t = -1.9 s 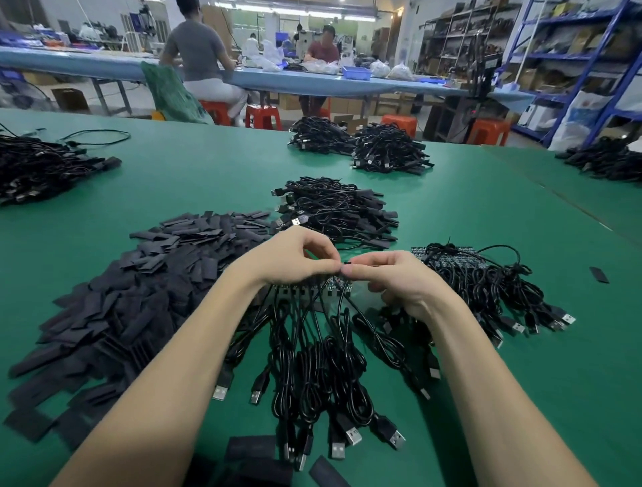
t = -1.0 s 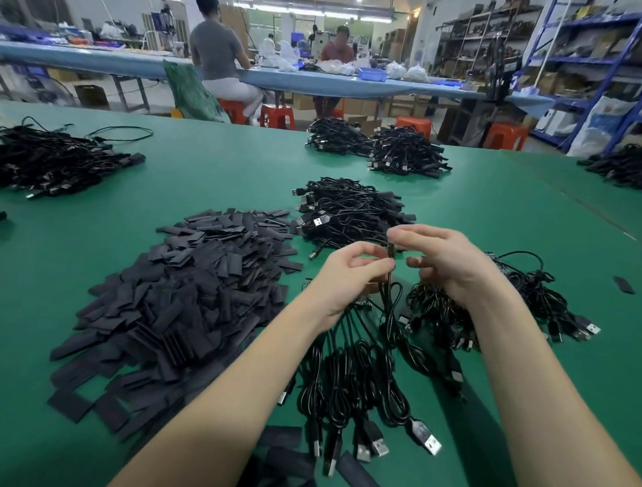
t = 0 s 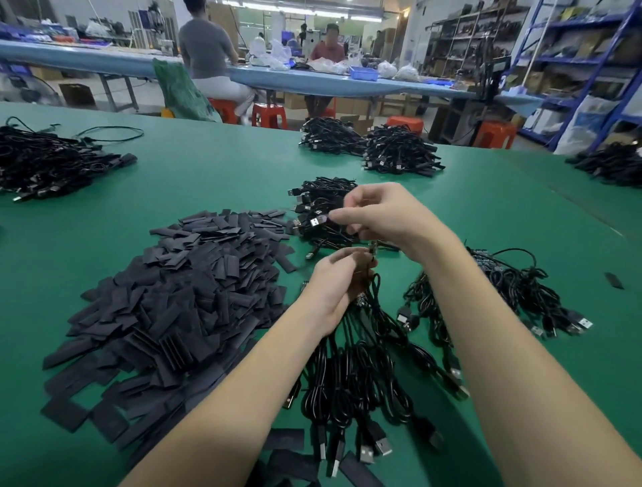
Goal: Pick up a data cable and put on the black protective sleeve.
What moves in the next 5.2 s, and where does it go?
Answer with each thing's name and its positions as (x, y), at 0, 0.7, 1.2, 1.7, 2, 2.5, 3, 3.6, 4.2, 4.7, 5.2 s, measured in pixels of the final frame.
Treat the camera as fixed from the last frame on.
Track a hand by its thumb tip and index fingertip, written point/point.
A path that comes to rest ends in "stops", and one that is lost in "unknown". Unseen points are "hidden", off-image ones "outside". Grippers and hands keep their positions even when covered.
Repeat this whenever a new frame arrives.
coiled black data cable: (377, 306) (369, 305) (364, 305) (363, 295) (368, 290) (366, 291) (367, 293) (367, 293) (366, 289) (369, 282) (376, 286)
flat black protective sleeve: hidden (418, 226) (415, 242) (402, 238) (405, 231) (402, 233) (407, 235) (411, 234) (397, 238) (395, 230) (395, 230)
left hand: (368, 261)/(372, 253) (385, 252)/(386, 247) (380, 263)/(385, 257) (378, 256)/(381, 250) (380, 258)/(379, 246) (381, 258)/(382, 251) (384, 259)/(385, 251) (383, 260)/(384, 254) (384, 256)/(378, 249) (383, 248)/(379, 243) (387, 252)/(382, 244)
right hand: (329, 217)/(345, 215) (412, 227)/(412, 218) (410, 246)/(408, 232) (392, 248)/(396, 233) (402, 237)/(399, 228) (399, 239)/(392, 231) (405, 241)/(402, 229) (407, 239)/(404, 231) (394, 243)/(387, 236) (390, 232)/(392, 213) (398, 231)/(401, 215)

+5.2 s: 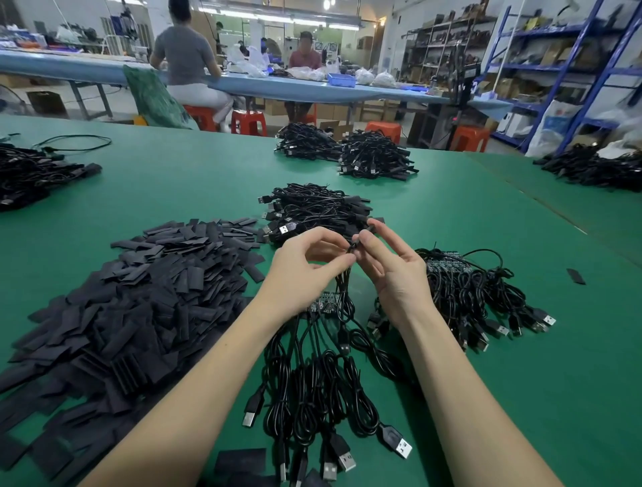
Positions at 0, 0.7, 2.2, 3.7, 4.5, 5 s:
coiled black data cable: (343, 293) (341, 290) (337, 291) (341, 212) hidden hidden
flat black protective sleeve: (361, 236) (354, 237) (360, 240) (383, 193) hidden hidden
left hand: (353, 258)/(348, 250) (348, 249)/(344, 247) (347, 258)/(343, 254) (349, 221)/(342, 204) (325, 271)/(328, 282) (328, 277)/(327, 277)
right hand: (363, 237)/(367, 221) (352, 240)/(353, 219) (347, 251)/(343, 243) (399, 225)/(394, 225) (326, 293)/(335, 295) (326, 283)/(328, 280)

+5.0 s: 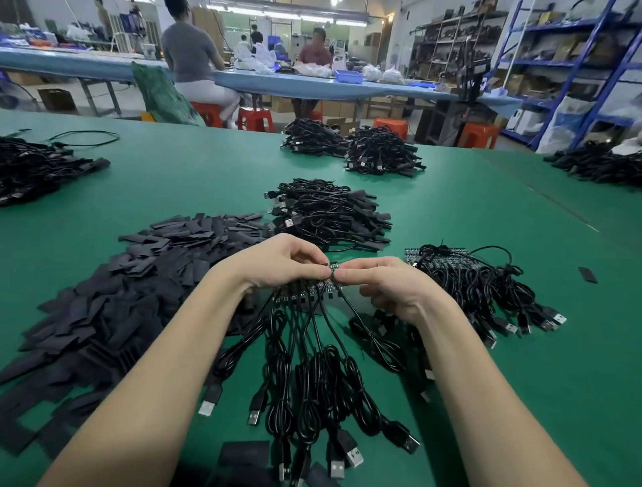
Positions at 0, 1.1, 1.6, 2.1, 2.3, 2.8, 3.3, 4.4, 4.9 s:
coiled black data cable: (379, 344) (382, 321) (381, 323) (380, 324) (375, 323) (372, 324) (359, 326) (355, 335) (355, 331)
flat black protective sleeve: hidden hidden hidden hidden (378, 243) (364, 240) (380, 230) (385, 240) (376, 240)
left hand: (332, 272)/(332, 272) (356, 268)/(357, 259) unknown
right hand: (331, 278)/(332, 275) (338, 210)/(349, 206) (230, 266)/(215, 270) (329, 201)/(340, 205) (383, 230)/(398, 239) (357, 248)/(361, 242) (381, 234)/(377, 223) (387, 244)/(381, 233) (376, 244)/(370, 236)

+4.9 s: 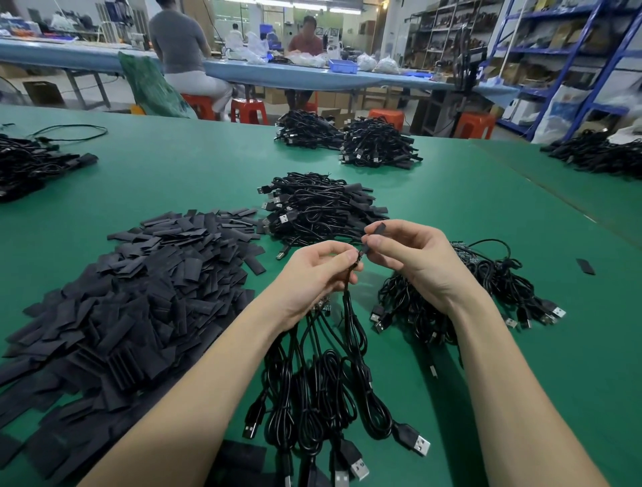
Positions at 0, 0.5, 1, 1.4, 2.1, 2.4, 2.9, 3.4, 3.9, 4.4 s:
coiled black data cable: (353, 329) (344, 322) (343, 320) (344, 315) (341, 312) (335, 290) (339, 204) (339, 219) hidden hidden
flat black protective sleeve: (374, 236) (377, 237) (368, 242) (366, 239) (358, 238) (366, 227) hidden hidden hidden hidden
left hand: (357, 257)/(360, 256) (359, 266)/(356, 258) (358, 263)/(354, 254) (358, 264)/(352, 252) (355, 260)/(347, 250) (353, 262)/(348, 248) (335, 209)/(337, 203) (331, 222)/(336, 209) (328, 272)/(327, 272) (329, 271)/(336, 271)
right hand: (374, 241)/(367, 231) (374, 239)/(368, 237) (365, 245)/(360, 244) (363, 240)/(362, 221) (355, 239)/(356, 221) (377, 218)/(384, 203) (357, 246)/(355, 251) (318, 292)/(321, 285) (326, 278)/(329, 273) (333, 274)/(332, 269)

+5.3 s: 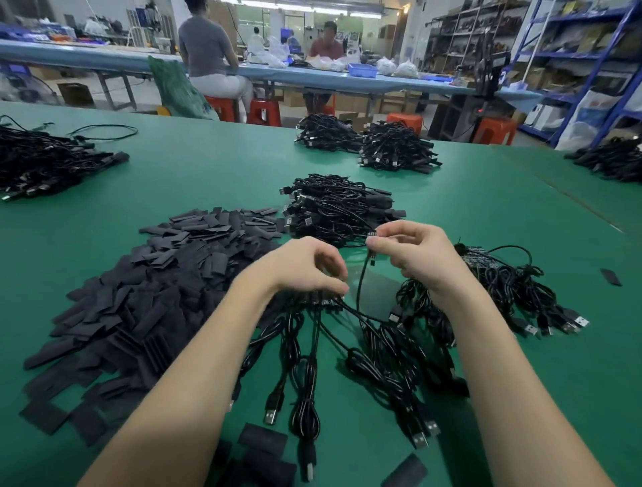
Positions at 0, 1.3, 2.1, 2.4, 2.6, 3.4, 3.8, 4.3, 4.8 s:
coiled black data cable: (383, 336) (379, 342) (396, 346) stops
flat black protective sleeve: hidden hidden (404, 236) (402, 241) (402, 249) (401, 248) (403, 246) (403, 249) (397, 249)
left hand: (348, 288)/(349, 278) (371, 271)/(371, 265) (375, 267)/(381, 259) (375, 269)/(382, 260) (379, 272)/(382, 260) (385, 277)/(384, 268) (384, 274)/(381, 265) (381, 275)/(380, 268) (382, 271)/(377, 263)
right hand: (365, 241)/(374, 240) (303, 221)/(307, 223) (393, 241)/(398, 233) (391, 248)/(395, 239) (393, 259)/(390, 248) (396, 252)/(392, 250) (397, 251)/(394, 247) (395, 257)/(391, 247) (391, 256)/(383, 251)

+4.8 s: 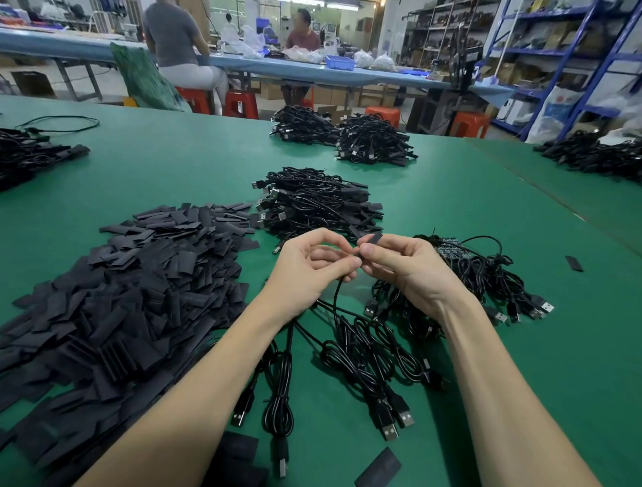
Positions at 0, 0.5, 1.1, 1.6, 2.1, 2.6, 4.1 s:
coiled black data cable: (373, 340) (373, 341) (371, 335) (372, 331) (373, 333) (372, 274) hidden
flat black protective sleeve: (370, 242) (371, 244) (369, 239) (361, 255) (356, 244) (423, 187) hidden
left hand: (356, 265)/(351, 257) (358, 271)/(355, 264) (358, 263)/(351, 257) (335, 294)/(339, 292) (329, 286)/(334, 287) (343, 293)/(351, 290) (312, 261)/(310, 266)
right hand: (364, 249)/(356, 244) (365, 250)/(359, 250) (361, 241)/(359, 245) (343, 285)/(344, 271) (338, 288)/(342, 281) (395, 227)/(398, 221) (310, 282)/(318, 280)

